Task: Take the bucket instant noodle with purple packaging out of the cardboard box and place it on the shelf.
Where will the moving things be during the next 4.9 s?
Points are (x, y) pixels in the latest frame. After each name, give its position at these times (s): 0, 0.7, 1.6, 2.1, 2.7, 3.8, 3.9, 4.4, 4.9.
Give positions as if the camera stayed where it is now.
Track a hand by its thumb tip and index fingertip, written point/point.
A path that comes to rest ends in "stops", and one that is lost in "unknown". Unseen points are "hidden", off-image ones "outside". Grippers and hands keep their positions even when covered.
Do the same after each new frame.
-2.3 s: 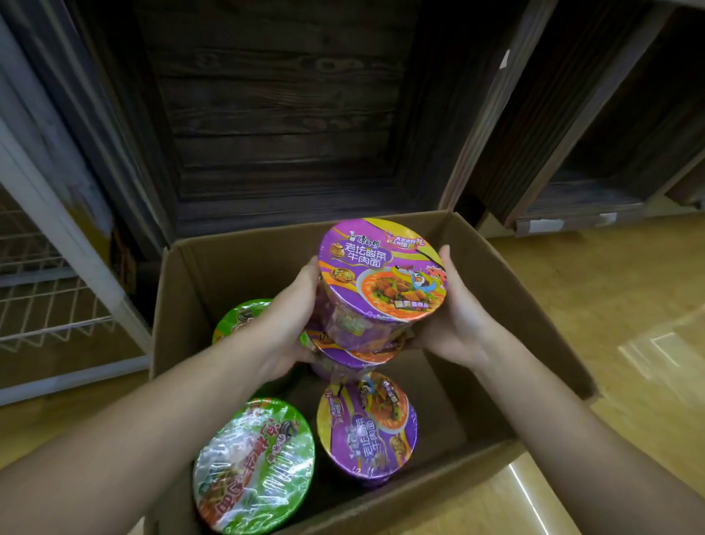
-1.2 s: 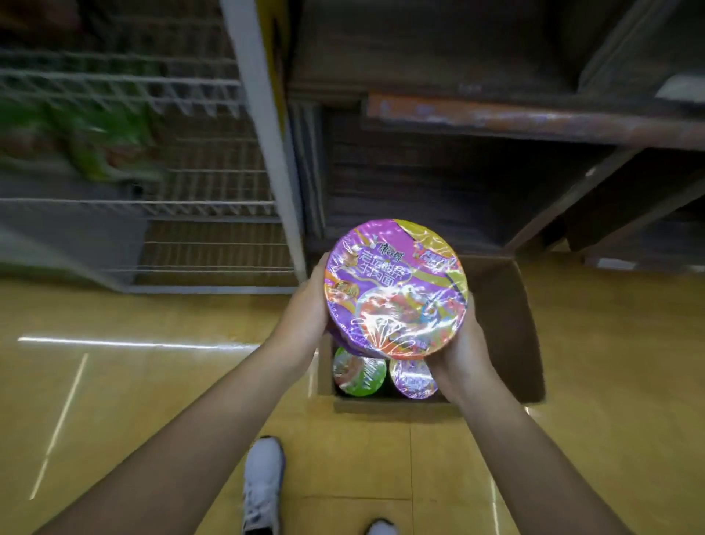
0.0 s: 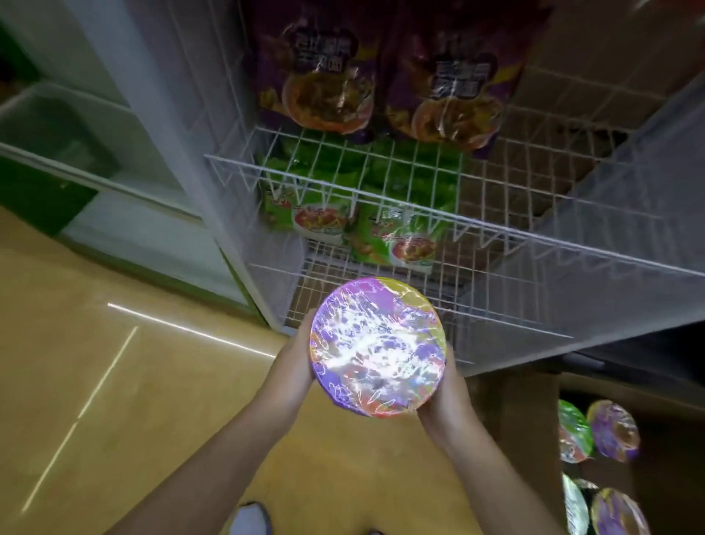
stack of purple noodle buckets: (377, 346) (317, 320) (317, 285) (321, 266) (329, 275) (329, 275) (329, 275) (329, 275) hidden
left hand: (332, 310)/(348, 319) (302, 300)/(310, 304) (303, 259)/(315, 257) (313, 262)/(310, 235) (311, 259)/(303, 247) unknown
right hand: (422, 337)/(395, 330) (353, 302)/(333, 314) (354, 261)/(337, 265) (349, 246)/(345, 249) (356, 255)/(349, 255) unknown

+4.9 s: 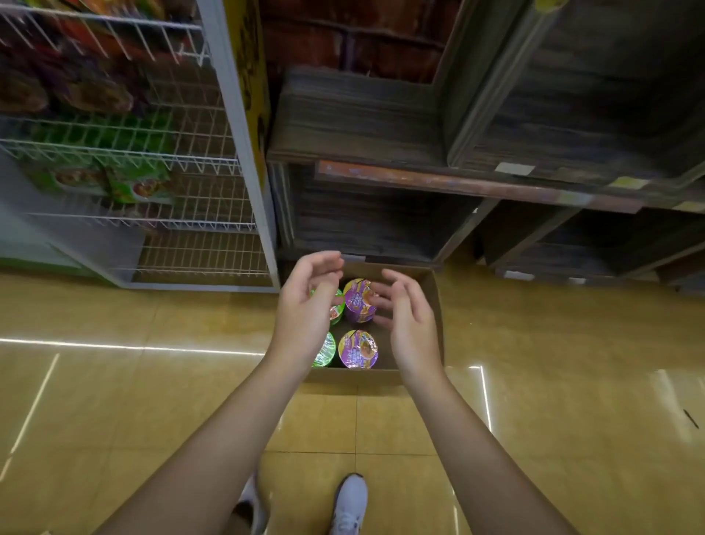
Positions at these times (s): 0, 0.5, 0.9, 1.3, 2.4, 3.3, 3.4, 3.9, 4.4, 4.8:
stack of purple noodle buckets: (359, 300) (359, 300) (359, 300) (361, 299) (383, 293) (370, 287) (361, 283) (239, 253) (10, 256) (67, 252)
left hand: (333, 274)/(343, 255) (352, 298)/(357, 294) (352, 321)/(349, 325) (354, 318)/(355, 320) (367, 300)/(367, 290) (353, 295)/(351, 288) (344, 297)/(339, 289) (190, 295)/(182, 271) outside (40, 262)/(53, 253)
right hand: (395, 283)/(379, 272) (370, 302)/(362, 299) (369, 316)/(365, 321) (367, 311)/(369, 313) (388, 306)/(389, 304) (382, 279)/(384, 273) (375, 273)/(377, 272) (276, 229)/(281, 230) (26, 247)/(54, 245) (61, 240)/(96, 243)

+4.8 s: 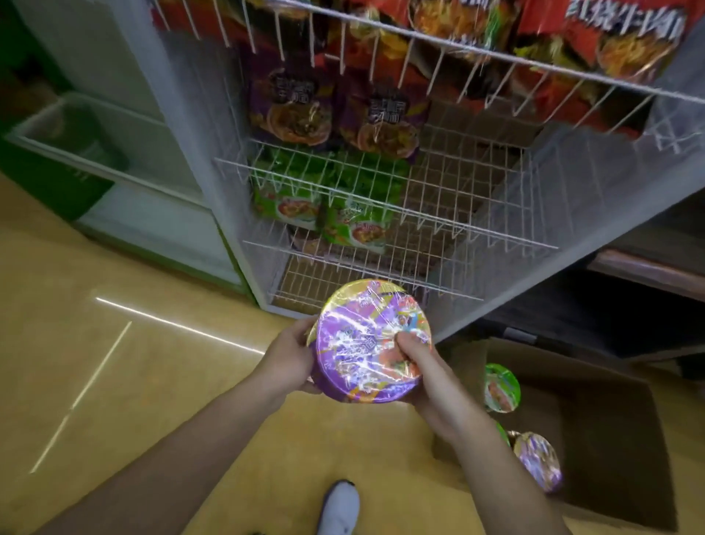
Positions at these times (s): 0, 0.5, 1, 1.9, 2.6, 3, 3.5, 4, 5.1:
stack of purple noodle buckets: (370, 341) (342, 316) (335, 288) (349, 253) (348, 250) (348, 256) stops
left hand: (324, 339)/(329, 325) (328, 317)/(325, 319) (311, 295)/(315, 297) (342, 271)/(341, 259) (345, 266)/(342, 254) (337, 265)/(338, 254) (331, 291)/(343, 280) (520, 186)/(603, 106) unknown
right hand: (388, 334)/(384, 326) (352, 308)/(350, 311) (344, 283)/(337, 289) (359, 248)/(348, 254) (369, 249)/(362, 249) (361, 260)/(358, 258) (378, 287)/(366, 285) outside unknown

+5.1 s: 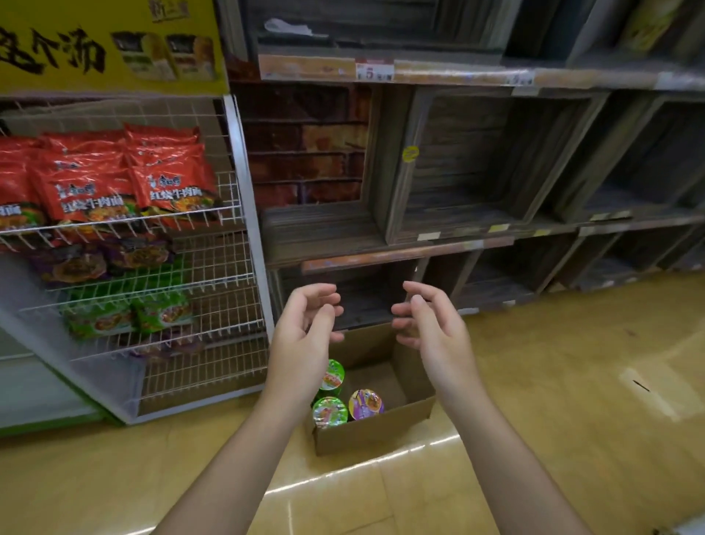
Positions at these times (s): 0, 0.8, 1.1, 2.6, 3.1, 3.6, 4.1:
stack of purple noodle buckets: (366, 405) (366, 405) (366, 405) (368, 365) (368, 347) (359, 309) (285, 291)
left hand: (325, 304)/(338, 286) (341, 310)/(345, 304) (351, 361)/(354, 356) (361, 354)/(365, 361) (359, 338)/(363, 346) (342, 297)/(351, 307) (253, 276)/(269, 288)
right hand: (414, 296)/(403, 283) (367, 316)/(360, 313) (366, 358)/(361, 357) (375, 368)/(375, 370) (376, 350)/(373, 349) (371, 318)/(365, 318) (304, 299)/(299, 304)

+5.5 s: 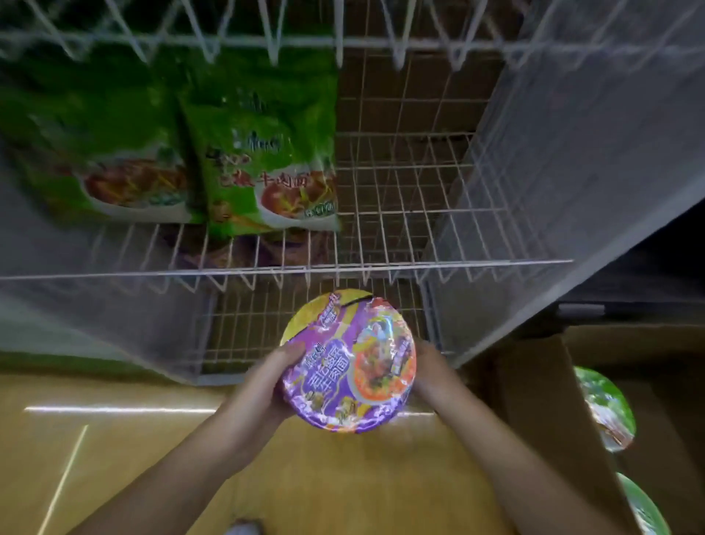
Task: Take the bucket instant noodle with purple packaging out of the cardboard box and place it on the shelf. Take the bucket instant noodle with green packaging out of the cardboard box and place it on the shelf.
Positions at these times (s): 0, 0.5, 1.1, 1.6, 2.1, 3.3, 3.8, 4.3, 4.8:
stack of purple noodle buckets: (348, 360) (360, 284) (365, 257) (362, 243) (360, 250) stops
left hand: (306, 353)/(330, 352) (326, 274)/(331, 275) (362, 289)/(345, 265) (353, 263)/(339, 242) (339, 277)/(333, 260) unknown
right hand: (388, 351)/(379, 360) (377, 294)/(371, 286) (395, 257)/(377, 259) (379, 251)/(382, 244) (381, 265)/(376, 263) unknown

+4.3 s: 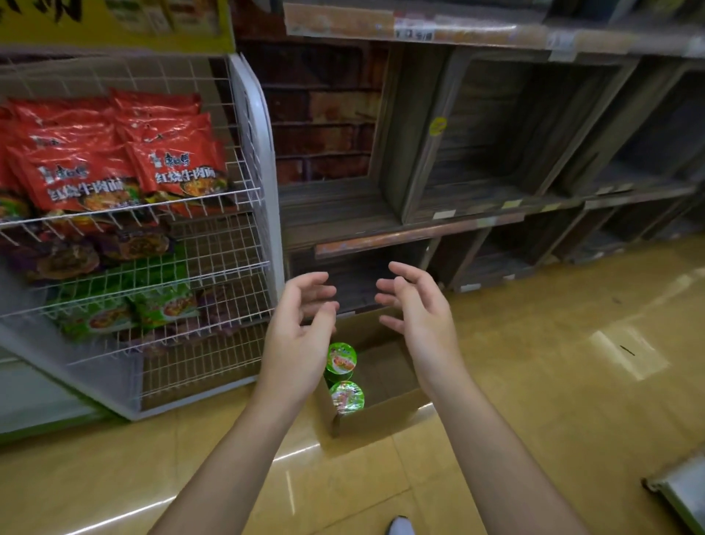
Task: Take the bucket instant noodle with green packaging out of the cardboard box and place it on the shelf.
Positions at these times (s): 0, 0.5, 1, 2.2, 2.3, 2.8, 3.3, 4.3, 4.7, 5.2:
stack of green noodle buckets: (340, 360) (340, 360) (340, 360) (342, 360) (344, 355) (358, 341) (356, 323) (144, 331) (79, 342) (137, 365)
left hand: (330, 301)/(331, 272) (372, 287)/(372, 270) (345, 328)/(345, 321) (338, 361)/(334, 342) (338, 349)/(330, 335) (349, 329)/(352, 335) (342, 313)/(348, 320) (94, 314)/(135, 323) (35, 334)/(68, 341) (112, 365)/(129, 367)
right hand: (397, 278)/(389, 260) (404, 282)/(399, 273) (360, 331)/(355, 327) (349, 366)/(348, 368) (351, 361)/(350, 365) (362, 344)/(360, 345) (367, 323)/(359, 324) (185, 312)/(178, 326) (133, 324)/(125, 333) (165, 350)/(156, 358)

